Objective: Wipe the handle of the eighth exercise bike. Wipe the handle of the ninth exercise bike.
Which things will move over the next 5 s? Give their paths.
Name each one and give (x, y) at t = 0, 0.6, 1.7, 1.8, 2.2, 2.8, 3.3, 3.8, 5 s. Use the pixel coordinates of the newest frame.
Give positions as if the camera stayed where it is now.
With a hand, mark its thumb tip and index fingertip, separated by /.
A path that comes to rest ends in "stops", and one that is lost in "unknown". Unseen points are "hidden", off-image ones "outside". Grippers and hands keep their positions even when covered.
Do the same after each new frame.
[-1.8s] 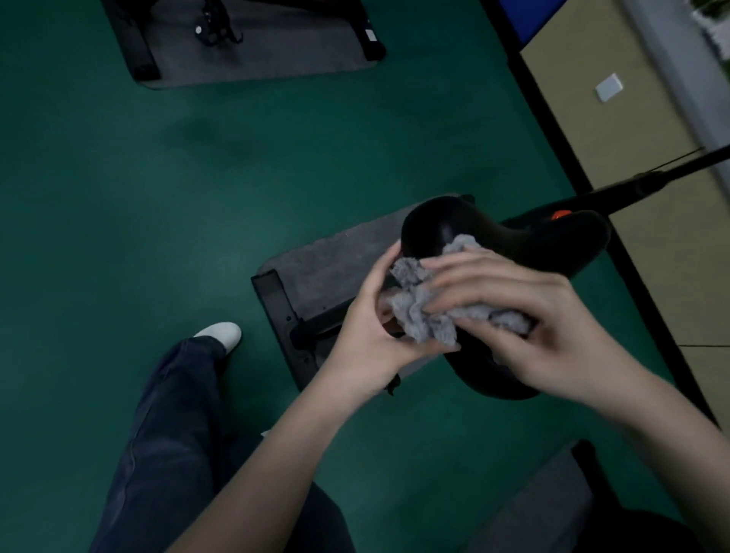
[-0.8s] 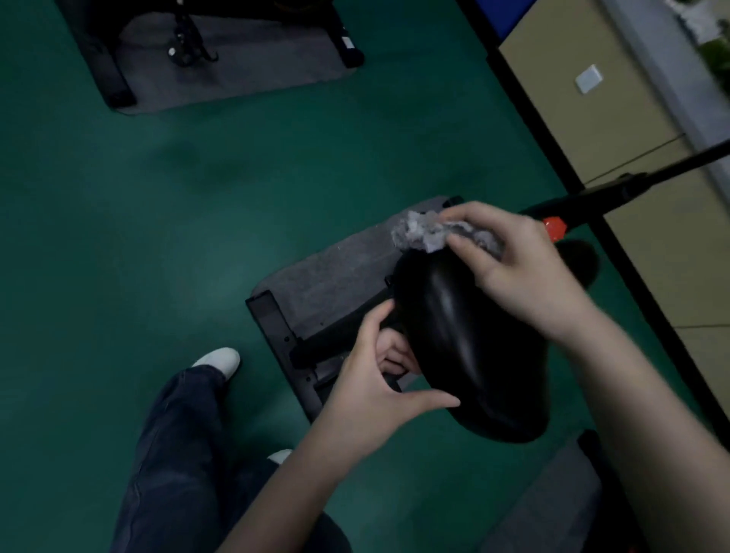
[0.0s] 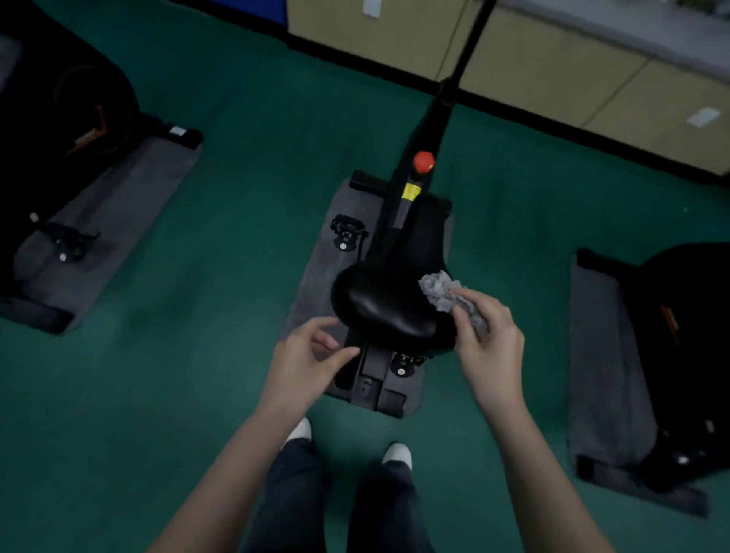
grey rag: (448, 296) (592, 415) outside outside outside outside outside outside outside
left hand: (357, 348)/(344, 320) (432, 357)/(441, 320) outside outside outside outside outside outside outside
right hand: (454, 308)/(448, 293) (594, 425)/(597, 406) outside outside outside outside outside outside outside

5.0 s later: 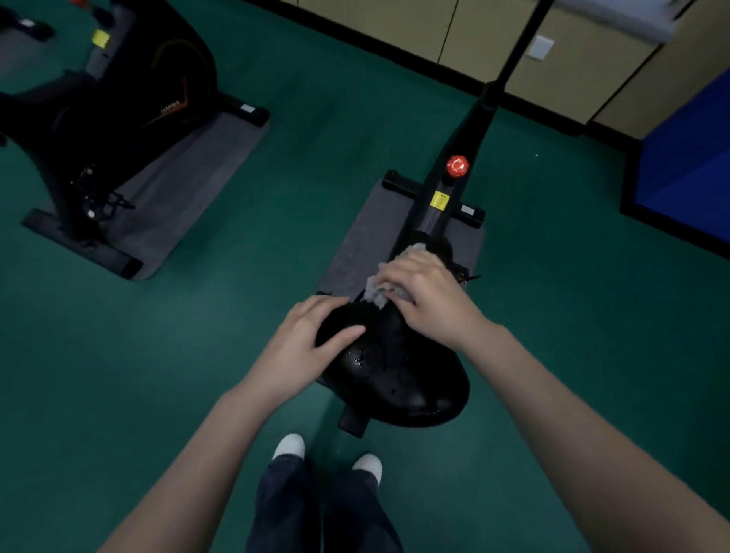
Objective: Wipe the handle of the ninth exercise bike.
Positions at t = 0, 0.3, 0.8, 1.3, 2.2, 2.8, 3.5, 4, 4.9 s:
grey rag: (388, 283) (402, 245) (453, 294) (410, 332) (464, 348) (475, 382) (463, 400) (438, 370) (351, 329)
left hand: (361, 329)/(352, 299) (376, 305)/(376, 291) (382, 306)/(392, 285) (373, 307)/(386, 294) (358, 410)/(364, 303) (355, 409)/(366, 308) (345, 414)/(362, 303) (342, 411)/(358, 303) (350, 416)/(314, 337)
right hand: (390, 291)/(377, 285) (417, 246)/(395, 241) (446, 305)/(445, 291) (413, 362)/(401, 338) (463, 349)/(459, 334) (476, 393)/(479, 374) (461, 418)/(478, 403) (437, 391)/(447, 370) (360, 340)/(347, 323)

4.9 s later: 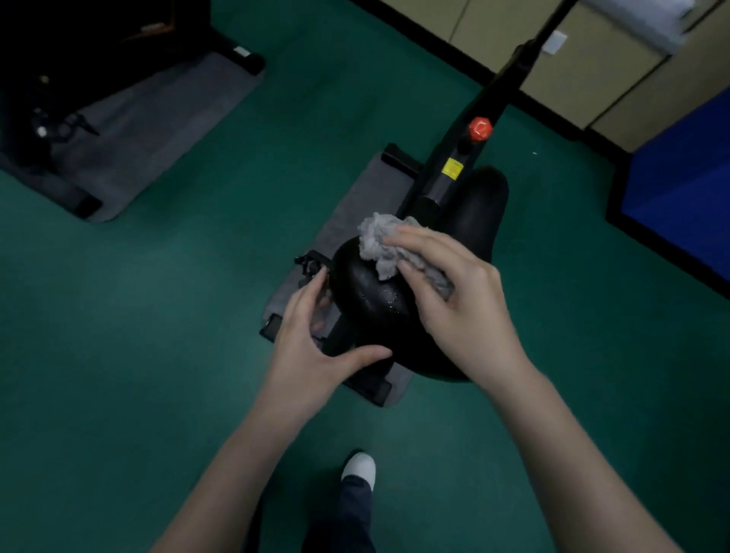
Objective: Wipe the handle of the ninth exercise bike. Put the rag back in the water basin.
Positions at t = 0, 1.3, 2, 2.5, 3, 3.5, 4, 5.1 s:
grey rag: (394, 249) (362, 342) (338, 286) (436, 288) (558, 332) outside outside outside
left hand: (392, 353)/(334, 266) (431, 360)/(386, 326) (431, 361)/(378, 322) (418, 359)/(379, 322) (390, 382)/(383, 353) (673, 445)/(663, 427) outside outside
right hand: (405, 263)/(389, 241) (379, 341)/(351, 354) (361, 282)/(330, 281) (456, 311)/(438, 285) (574, 357)/(569, 315) outside outside outside

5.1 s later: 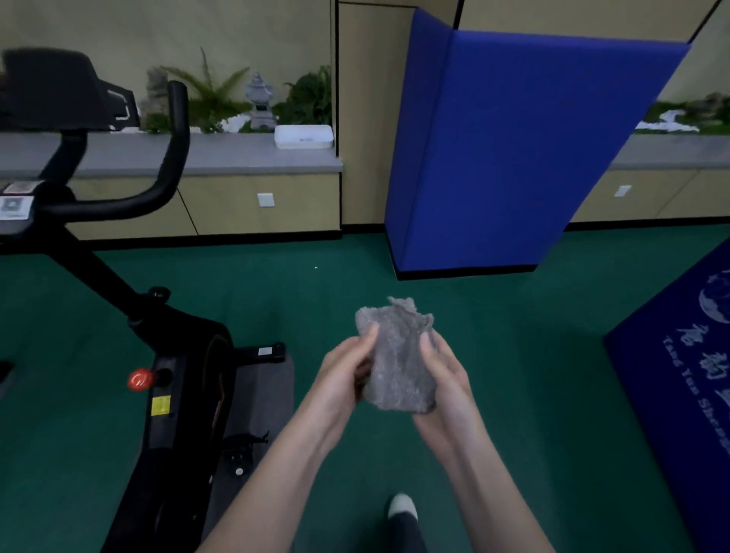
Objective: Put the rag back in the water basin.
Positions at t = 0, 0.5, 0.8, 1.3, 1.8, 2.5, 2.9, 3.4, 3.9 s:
grey rag: (397, 356) (415, 252) (387, 219) (335, 151) (333, 128) (320, 93) (296, 76) (283, 73) (294, 77)
left hand: (382, 331)/(397, 337) (406, 233)/(393, 229) (376, 193)/(370, 194) (314, 143)/(314, 150) (321, 105)/(320, 110) (305, 82)/(307, 86) (275, 68)/(293, 88) (276, 63)/(274, 64) (280, 75)/(279, 74)
right hand: (418, 335)/(399, 319) (427, 239)/(415, 238) (397, 207)/(379, 210) (349, 131)/(347, 138) (344, 124)/(341, 126) (326, 86)/(320, 92) (290, 56)/(288, 62) (289, 66)/(288, 67) (298, 68)/(297, 69)

